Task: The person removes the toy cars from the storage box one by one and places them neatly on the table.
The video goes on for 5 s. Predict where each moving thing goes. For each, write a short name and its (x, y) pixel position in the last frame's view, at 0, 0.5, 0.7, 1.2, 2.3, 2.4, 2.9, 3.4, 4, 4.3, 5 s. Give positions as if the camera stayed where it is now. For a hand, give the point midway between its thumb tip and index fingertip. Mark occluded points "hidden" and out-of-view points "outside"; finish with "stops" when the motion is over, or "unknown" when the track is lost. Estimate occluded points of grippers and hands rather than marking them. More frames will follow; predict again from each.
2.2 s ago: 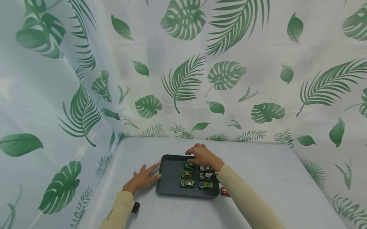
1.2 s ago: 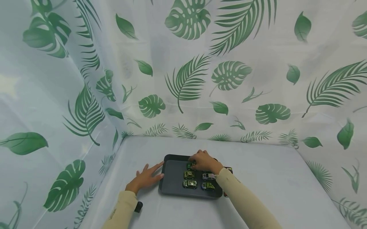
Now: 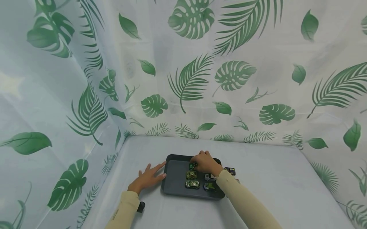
bright green toy car: (193, 167) (194, 166) (194, 165) (197, 162) (207, 160) (208, 160) (216, 160) (228, 162) (240, 166) (245, 170) (248, 173)
right hand: (198, 166) (199, 166) (200, 165) (202, 162) (212, 160) (213, 160) (221, 161) (232, 164) (244, 169) (250, 171) (254, 174)

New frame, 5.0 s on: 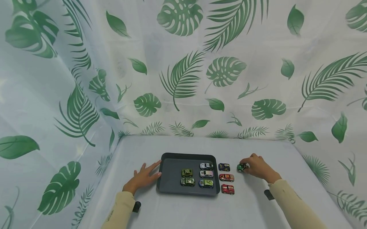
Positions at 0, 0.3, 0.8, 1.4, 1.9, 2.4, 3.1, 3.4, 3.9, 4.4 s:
right hand: (248, 169) (248, 169) (245, 168) (243, 166) (239, 160) (233, 156) (220, 153) (216, 152) (207, 153) (201, 155)

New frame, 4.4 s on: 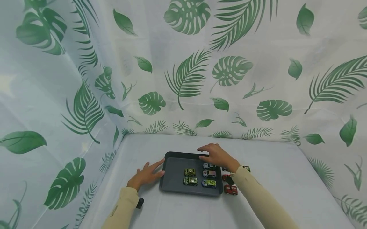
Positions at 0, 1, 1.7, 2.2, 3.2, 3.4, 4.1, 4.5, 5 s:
olive camouflage toy car: (190, 172) (189, 172) (188, 171) (188, 171) (193, 169) (196, 167) (208, 165) (215, 165) (224, 165)
right hand: (204, 154) (193, 167) (192, 171) (192, 171) (198, 168) (201, 167) (212, 166) (219, 166) (229, 167)

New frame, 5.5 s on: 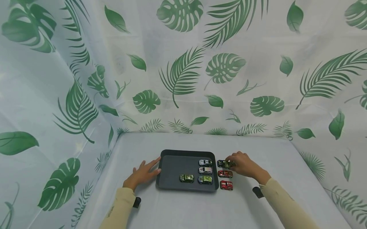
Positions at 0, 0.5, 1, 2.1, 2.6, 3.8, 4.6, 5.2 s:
olive camouflage toy car: (229, 164) (237, 168) (241, 173) (241, 174) stops
right hand: (233, 166) (240, 169) (245, 172) (246, 175) (244, 172) (229, 156) (208, 157) (195, 166)

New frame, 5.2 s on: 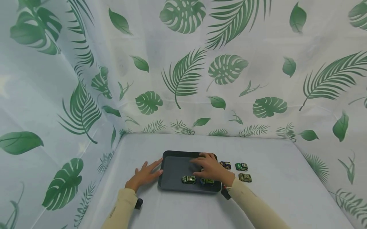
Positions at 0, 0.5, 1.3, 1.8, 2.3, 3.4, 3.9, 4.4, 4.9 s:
green and white camouflage toy car: (189, 179) (187, 179) (187, 179) (187, 178) (187, 179) (208, 171) (220, 169) (234, 171) (243, 179)
right hand: (198, 168) (194, 175) (192, 179) (193, 179) (193, 179) (212, 171) (226, 170) (240, 172) (248, 180)

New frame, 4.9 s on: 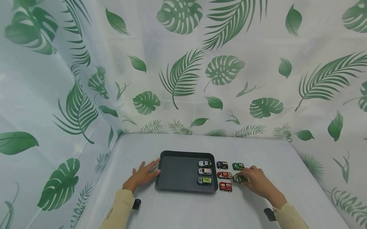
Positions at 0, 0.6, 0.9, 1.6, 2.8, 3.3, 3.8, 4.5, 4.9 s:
green and white camouflage toy car: (240, 179) (241, 185) stops
right hand: (244, 180) (248, 187) (248, 187) (248, 187) (246, 164) (233, 147) (223, 136) (209, 144) (204, 151)

